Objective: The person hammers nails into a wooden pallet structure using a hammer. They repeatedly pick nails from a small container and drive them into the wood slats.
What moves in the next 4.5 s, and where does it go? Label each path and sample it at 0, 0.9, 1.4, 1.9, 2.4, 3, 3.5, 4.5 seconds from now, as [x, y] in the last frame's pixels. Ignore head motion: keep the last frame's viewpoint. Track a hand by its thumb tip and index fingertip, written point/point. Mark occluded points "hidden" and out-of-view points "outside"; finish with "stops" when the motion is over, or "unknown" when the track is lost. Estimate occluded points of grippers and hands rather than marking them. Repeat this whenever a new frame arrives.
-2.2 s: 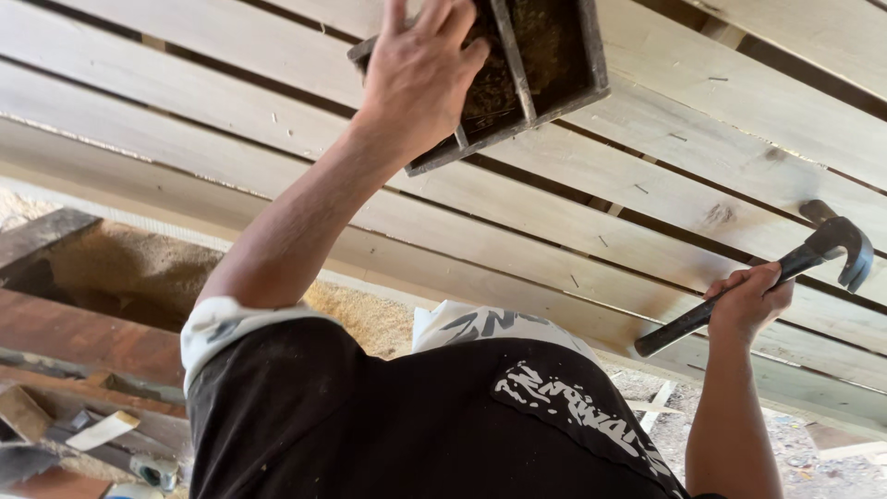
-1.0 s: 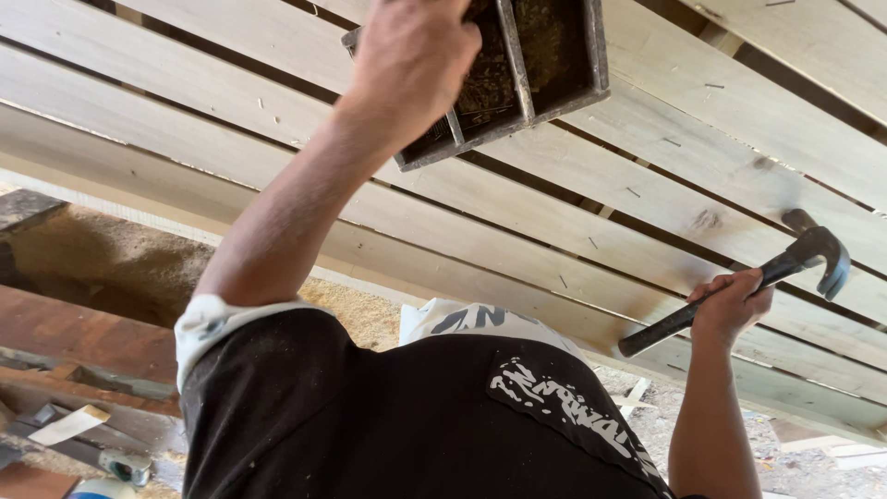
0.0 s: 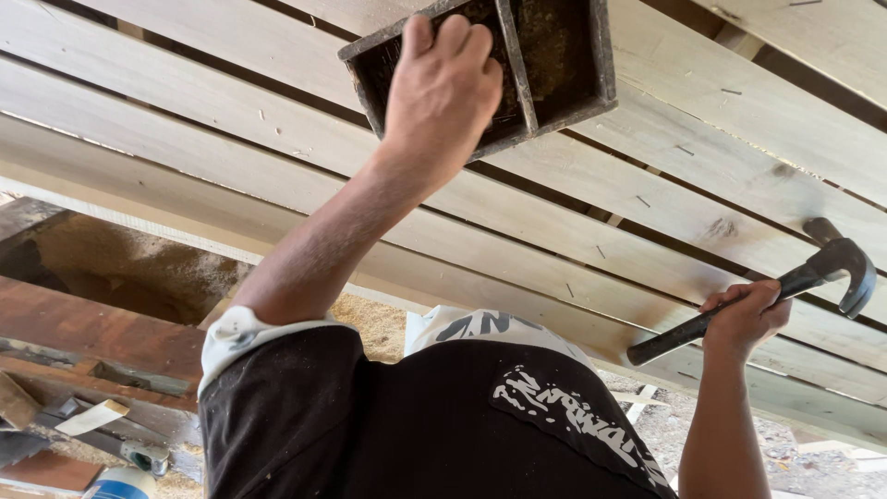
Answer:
small steel nail: hidden hidden hidden hidden hidden hidden [497, 67] [586, 134]
left hand: [476, 101]/[469, 90] [465, 110]/[456, 118] [462, 98]/[468, 94] [471, 117]/[464, 127] [462, 107]/[460, 119] [481, 83]/[481, 87] [481, 78]/[507, 56] [595, 73]/[604, 69]

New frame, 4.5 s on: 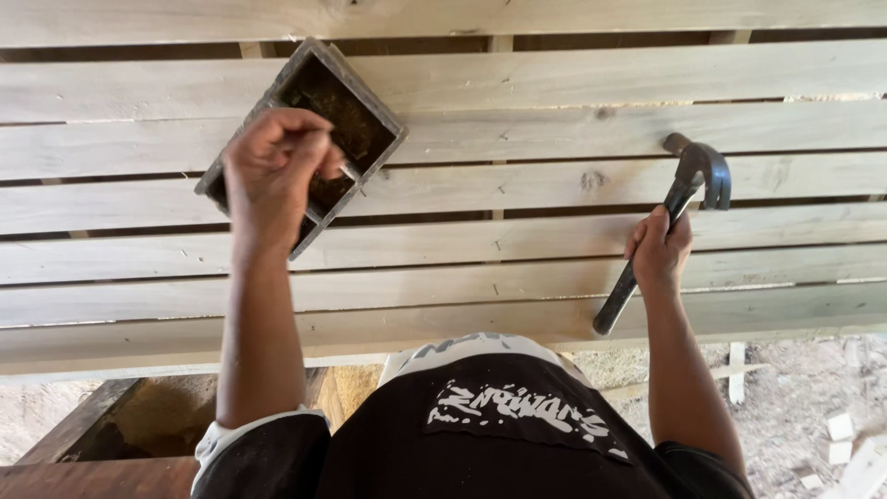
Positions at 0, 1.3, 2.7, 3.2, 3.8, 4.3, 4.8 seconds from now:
black claw hammer: [672, 211] [675, 212] outside outside [643, 34] [627, 314] [620, 319]
small steel nail: [346, 172] outside outside outside outside hidden hidden
left hand: [320, 131]/[325, 125] outside outside outside outside [428, 199]/[420, 201] [343, 211]/[339, 203]
right hand: [659, 207]/[652, 219] [663, 213]/[653, 222] outside outside [623, 73]/[633, 48] [615, 317]/[630, 324] [599, 316]/[617, 325]

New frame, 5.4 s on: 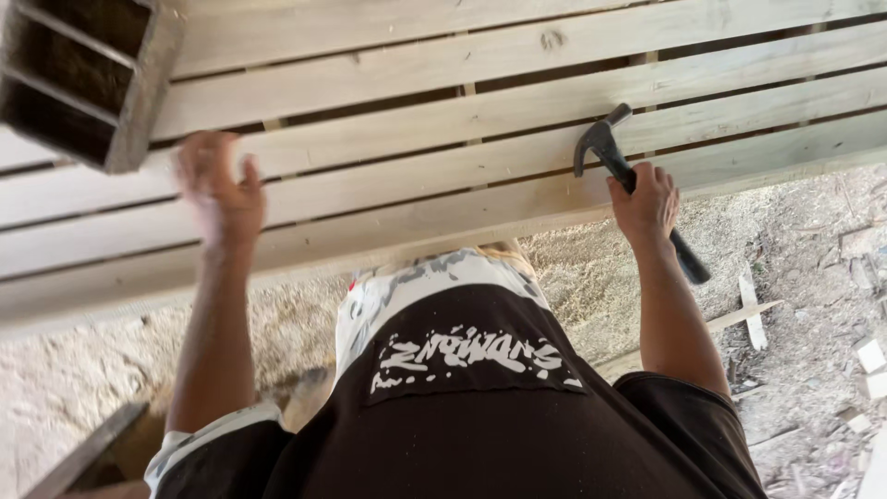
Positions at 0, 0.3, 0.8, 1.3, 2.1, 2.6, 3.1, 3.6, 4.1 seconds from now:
black claw hammer: [626, 175] [633, 169] [634, 168] [640, 167] [628, 166] [630, 162] [630, 168] [638, 172] [638, 161]
left hand: [247, 159]/[236, 143] [422, 239]/[421, 252] [444, 288]/[441, 299] [448, 350]/[448, 330] [452, 245]/[457, 243] [455, 201]/[438, 154] [455, 203]/[441, 160] [465, 199]/[437, 153] [464, 194]/[437, 151]

